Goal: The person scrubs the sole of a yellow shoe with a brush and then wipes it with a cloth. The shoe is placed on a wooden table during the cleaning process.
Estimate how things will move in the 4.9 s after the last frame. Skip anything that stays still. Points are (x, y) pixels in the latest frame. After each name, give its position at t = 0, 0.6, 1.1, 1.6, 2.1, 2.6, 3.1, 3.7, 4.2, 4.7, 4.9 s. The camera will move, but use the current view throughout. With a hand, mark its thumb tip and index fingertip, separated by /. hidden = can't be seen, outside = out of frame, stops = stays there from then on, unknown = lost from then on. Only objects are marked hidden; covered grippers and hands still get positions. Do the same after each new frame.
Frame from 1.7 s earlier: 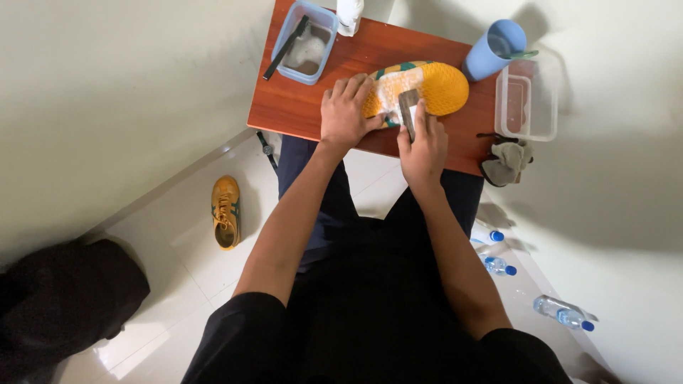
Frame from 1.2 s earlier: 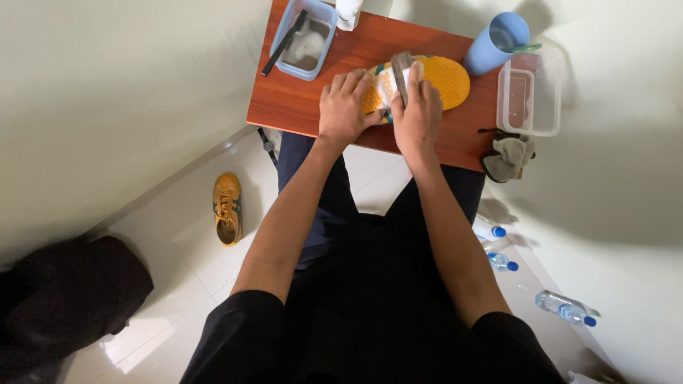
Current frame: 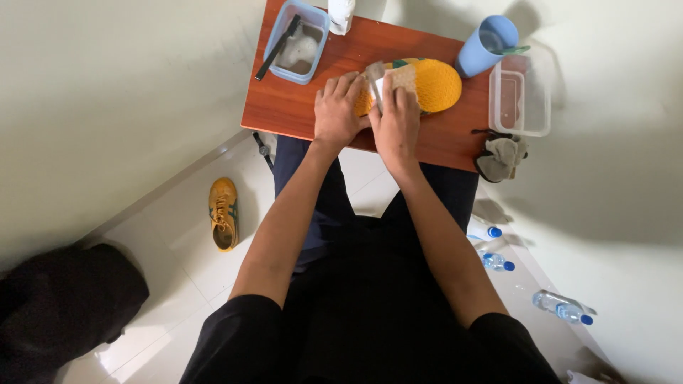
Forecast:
brown scrub brush with white bristles: (377, 86) (401, 102) (433, 75) (391, 89) (381, 89) (404, 83) (401, 81) (385, 83) (382, 78) (377, 105) (371, 85)
left hand: (379, 109)/(361, 79) (373, 125)/(363, 79) (372, 127)/(363, 81) (369, 121)/(362, 81) (371, 119)/(362, 81) (373, 116)/(358, 81) (371, 118)/(358, 81) (370, 118)/(359, 81) (371, 116)/(361, 82) (369, 117)/(361, 81) (364, 112)/(361, 81)
right hand: (377, 104)/(389, 73) (386, 108)/(411, 100) (423, 83)/(449, 62) (386, 101)/(396, 74) (380, 101)/(388, 70) (400, 95)/(415, 66) (397, 93)/(412, 65) (383, 93)/(394, 64) (379, 91)/(391, 60) (374, 119)/(385, 89) (369, 99)/(379, 68)

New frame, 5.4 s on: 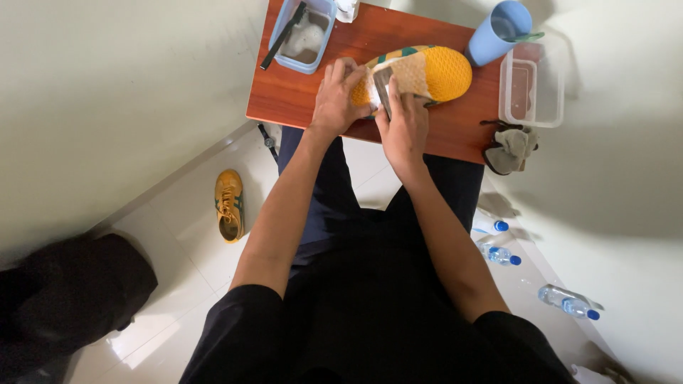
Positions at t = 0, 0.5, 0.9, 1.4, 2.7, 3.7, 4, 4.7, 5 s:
brown scrub brush with white bristles: (385, 93) (392, 93) (390, 67) (413, 69) (395, 89) (381, 76) (360, 34) (306, 22) (308, 28)
left hand: (373, 108)/(366, 69) (374, 109)/(367, 69) (373, 106)/(368, 72) (375, 111)/(365, 71) (371, 118)/(366, 72) (371, 112)/(353, 54) (363, 92)/(340, 29) (298, 66)/(279, 20) (315, 61)/(297, 20)
right hand: (382, 107)/(393, 76) (387, 108)/(399, 77) (388, 81)/(398, 48) (409, 80)/(425, 51) (380, 104)/(403, 84) (377, 88)/(384, 66) (354, 48)/(370, 34) (292, 33)/(314, 39) (316, 23)/(327, 24)

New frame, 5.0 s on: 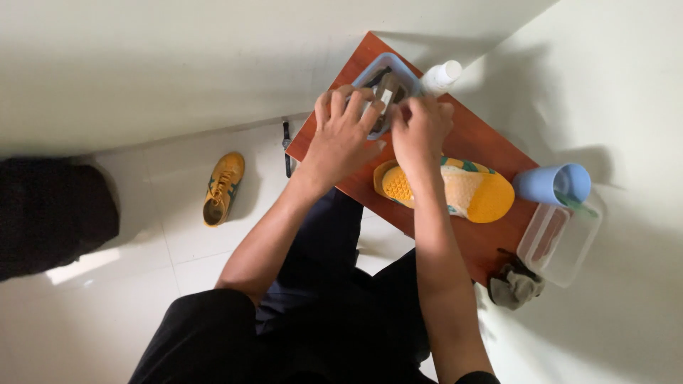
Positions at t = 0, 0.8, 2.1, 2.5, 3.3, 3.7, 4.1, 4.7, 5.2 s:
grey-green cloth with black trim: (515, 288) (529, 296) (490, 298) (452, 277) (450, 253) (448, 232) (440, 201) (431, 194) (435, 197)
left hand: (376, 147)/(378, 109) (528, 279)/(547, 286) (557, 313)/(563, 318) (471, 278)/(476, 274) (459, 247)/(455, 235) (459, 204)/(464, 196) (451, 194)/(462, 170) (422, 207)/(443, 170) (410, 208)/(427, 157)
right hand: (393, 110)/(403, 114) (542, 311)/(550, 312) (510, 309)/(523, 304) (504, 285)/(503, 284) (506, 253)/(496, 247) (516, 232)/(507, 225) (468, 200)/(492, 185) (423, 205)/(470, 174) (401, 212)/(447, 176)

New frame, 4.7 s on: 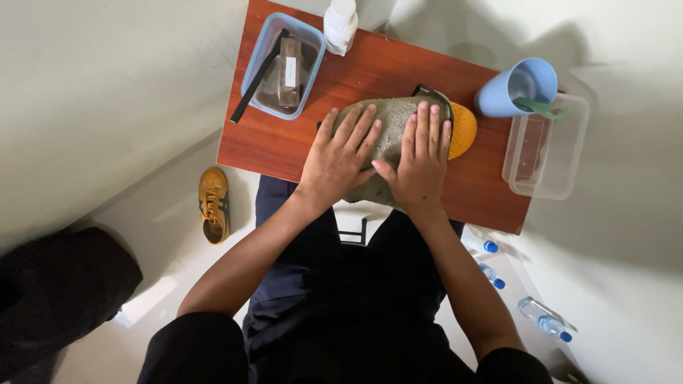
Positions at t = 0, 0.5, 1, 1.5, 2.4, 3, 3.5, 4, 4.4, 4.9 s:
grey-green cloth with black trim: (392, 146) (392, 150) (393, 152) (382, 153) (391, 147) (382, 150) (395, 150) (386, 149) (378, 149) (373, 149)
left hand: (377, 167)/(381, 121) (362, 173)/(351, 116) (342, 176)/(330, 118) (352, 178)/(339, 125) (348, 166)/(337, 118) (352, 173)/(349, 117) (346, 166)/(339, 119) (352, 179)/(345, 125) (350, 178)/(347, 127) (349, 189)/(345, 123)
right hand: (369, 168)/(412, 115) (346, 184)/(385, 127) (312, 214)/(334, 148) (408, 148)/(422, 110) (334, 164)/(350, 129) (408, 125)/(422, 105) (326, 167)/(330, 142) (422, 161)/(431, 132) (415, 158)/(420, 118) (384, 148)/(387, 112)

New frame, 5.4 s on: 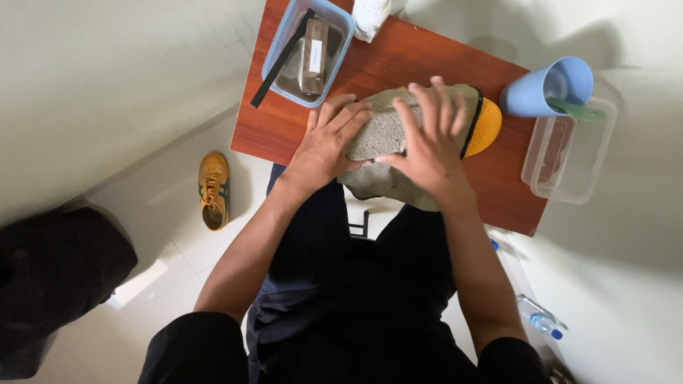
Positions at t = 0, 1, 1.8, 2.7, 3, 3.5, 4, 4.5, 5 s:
grey-green cloth with black trim: (397, 143) (409, 137) (412, 140) (404, 136) (394, 135) (377, 134) (389, 140) (441, 164) (399, 169)
left hand: (364, 168)/(370, 115) (374, 165)/(368, 112) (367, 160)/(366, 111) (376, 166)/(368, 109) (375, 164)/(368, 108) (363, 167)/(359, 103) (381, 162)/(369, 127) (408, 174)/(408, 168) (392, 162)/(396, 165)
right hand: (379, 154)/(395, 103) (388, 166)/(418, 117) (352, 208)/(356, 145) (437, 131)/(438, 120) (412, 135)/(410, 120) (380, 137)/(376, 128) (432, 154)/(434, 140) (503, 145)/(526, 115) (400, 215)/(422, 172)

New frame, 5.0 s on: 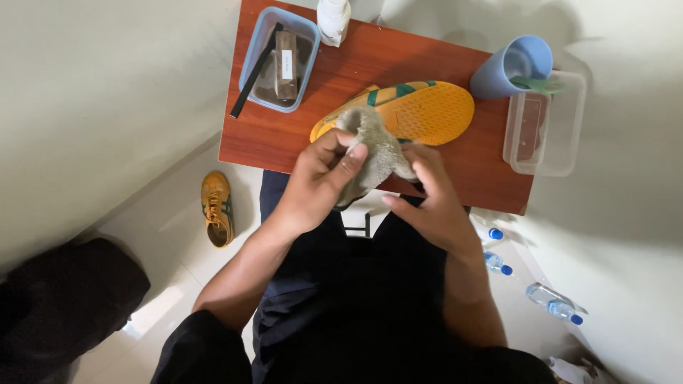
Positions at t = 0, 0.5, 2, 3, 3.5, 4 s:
grey-green cloth with black trim: (370, 156) (399, 197) (423, 133) (386, 134) (387, 137) (363, 135)
left hand: (361, 148)/(366, 151) (384, 212)/(380, 185) (357, 153)/(353, 112) (358, 154)/(354, 111) (354, 154)/(346, 105) (353, 158)/(342, 105)
right hand: (379, 200)/(395, 157) (409, 174)/(420, 166) (425, 136)/(434, 112) (394, 133)/(393, 105) (389, 132)/(391, 108) (372, 133)/(371, 108)

